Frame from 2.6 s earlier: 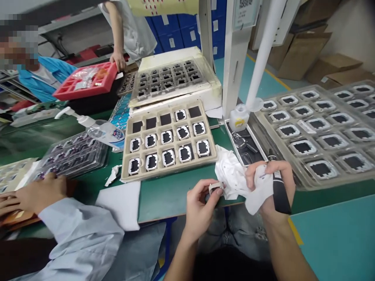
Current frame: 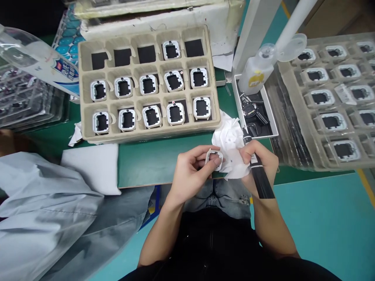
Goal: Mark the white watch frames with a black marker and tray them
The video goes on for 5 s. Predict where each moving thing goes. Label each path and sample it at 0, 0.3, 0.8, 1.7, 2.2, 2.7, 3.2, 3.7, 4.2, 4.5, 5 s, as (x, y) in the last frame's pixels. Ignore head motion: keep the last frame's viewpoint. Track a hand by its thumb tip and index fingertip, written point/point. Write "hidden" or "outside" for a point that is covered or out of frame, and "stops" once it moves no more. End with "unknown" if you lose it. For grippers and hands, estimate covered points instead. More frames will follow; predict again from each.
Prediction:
black marker: (256, 165) (253, 167) (243, 165) (249, 167) (256, 166) (264, 165) (275, 163) (283, 171) (268, 169) (258, 168) (260, 172)
white wiping cloth: (236, 163) (233, 165) (227, 164) (230, 167) (234, 165) (240, 164) (247, 162) (253, 171) (240, 165) (233, 167) (234, 167)
left hand: (229, 159)/(222, 152) (223, 157)/(225, 152) (217, 158)/(225, 153) stops
right hand: (236, 160)/(248, 167) (234, 161)/(244, 168) (228, 164)/(236, 167) (231, 162)/(242, 167) (238, 159)/(248, 167) unknown

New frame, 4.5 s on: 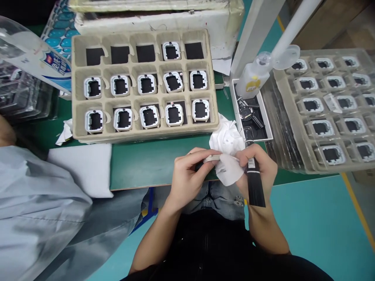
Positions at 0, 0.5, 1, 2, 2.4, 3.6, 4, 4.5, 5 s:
black marker: (254, 171) (256, 175) (243, 170) (242, 169) (242, 169) (249, 171) (247, 173) stops
left hand: (217, 159)/(223, 155) (216, 159)/(222, 156) (219, 157)/(213, 152) (217, 158)/(218, 152) (214, 158)/(218, 151) (220, 161)/(216, 152) stops
right hand: (223, 158)/(241, 169) (228, 160)/(242, 170) (227, 159)/(234, 170) (223, 155)/(235, 169) (226, 160)/(234, 169) (224, 157)/(238, 169) (218, 159)/(237, 172) (216, 159)/(236, 172) (216, 161)/(235, 173)

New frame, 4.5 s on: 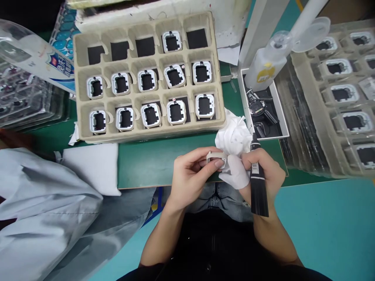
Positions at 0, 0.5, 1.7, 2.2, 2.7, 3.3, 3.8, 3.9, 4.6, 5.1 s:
white watch frame: (216, 158) (217, 160) (215, 158) (208, 155) (208, 155) (208, 155) (210, 158) (210, 158) (213, 154) (215, 154)
black marker: (257, 176) (257, 176) (251, 171) (288, 124) (297, 136) (272, 158) (347, 202) (320, 222) (267, 194) (269, 193)
white wiping cloth: (235, 172) (234, 173) (231, 168) (251, 139) (257, 134) (246, 142) stops
left hand: (227, 160)/(224, 154) (227, 161)/(224, 154) (224, 159)/(222, 152) (220, 153)/(214, 146) (218, 153)/(213, 146) (219, 153)/(213, 146) (220, 155)/(215, 148) (220, 155)/(216, 149) (220, 155)/(221, 147) (220, 155)/(222, 147)
right hand: (223, 160)/(246, 175) (222, 162)/(245, 175) (232, 164)/(243, 172) (264, 131)/(265, 116) (257, 140)/(275, 122) (255, 161)/(259, 162) (374, 221)/(317, 138) (291, 221)/(279, 168) (227, 167)/(235, 175) (227, 165)/(238, 170)

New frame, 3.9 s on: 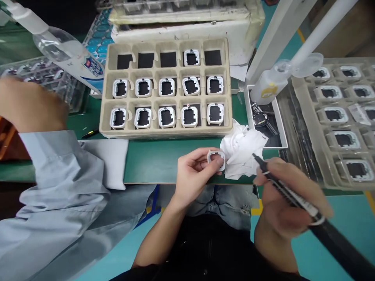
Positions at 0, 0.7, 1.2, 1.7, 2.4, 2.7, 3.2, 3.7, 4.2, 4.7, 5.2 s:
white watch frame: (216, 160) (219, 155) (220, 156) (221, 156) (221, 159) (221, 157) (221, 158) (222, 158) (221, 159) (216, 38) (228, 48)
black marker: (311, 212) (267, 193) (269, 193) (270, 192) (270, 198) (267, 198) (267, 197) (269, 197) (293, 181) (279, 178) (275, 178)
left hand: (226, 158)/(221, 153) (225, 159)/(226, 151) (225, 159)/(227, 152) (224, 160)/(227, 153) (225, 162)/(227, 155) (225, 161)/(228, 154) (226, 162)/(229, 155) (226, 161)/(228, 155) (231, 157)/(221, 149) (218, 43)/(206, 28) (227, 58)/(225, 63)
right hand: (288, 214)/(279, 168) (231, 169)/(239, 176) (232, 168)/(242, 172) (234, 166)/(244, 172) (235, 172)/(243, 180) (231, 169)/(240, 174) (232, 168)/(241, 174) (233, 170)/(243, 176) (266, 156)/(272, 164) (259, 157)/(260, 164) (259, 158)/(257, 164)

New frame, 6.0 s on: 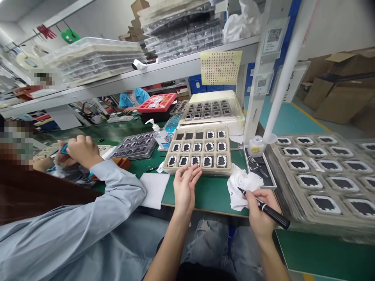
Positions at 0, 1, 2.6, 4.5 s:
white watch frame: (221, 134) (225, 123) hidden hidden
black marker: (264, 208) (262, 209) (261, 212) (266, 216)
beige tray of watch frames: (197, 150) (193, 139) (210, 108) (206, 113)
left hand: (193, 166)/(187, 169) (188, 151)/(183, 154) (204, 117)/(205, 115) unknown

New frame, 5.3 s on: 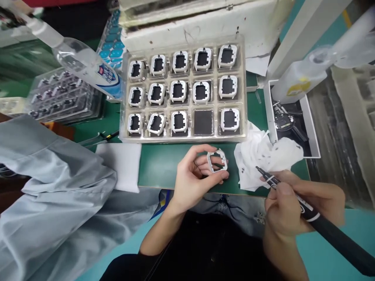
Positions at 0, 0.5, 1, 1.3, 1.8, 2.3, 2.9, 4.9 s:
black marker: (313, 216) (309, 214) (311, 215) (311, 215) (313, 218) (313, 220) (302, 205) (288, 198)
white watch frame: (217, 162) (218, 163) (219, 163) (218, 164) (214, 164) (214, 163) (209, 119) hidden
left hand: (232, 173)/(214, 152) (231, 177)/(216, 154) (230, 178)/(217, 157) (229, 178)/(217, 158) (227, 174)/(213, 159) (227, 172)/(210, 156) (214, 129)/(211, 102) unknown
right hand: (275, 183)/(288, 189) (276, 181)/(285, 188) (275, 182)/(285, 189) (276, 182)/(285, 189) (276, 183)/(288, 190) (272, 184)/(289, 188) (274, 179)/(285, 182) (267, 170)/(277, 165)

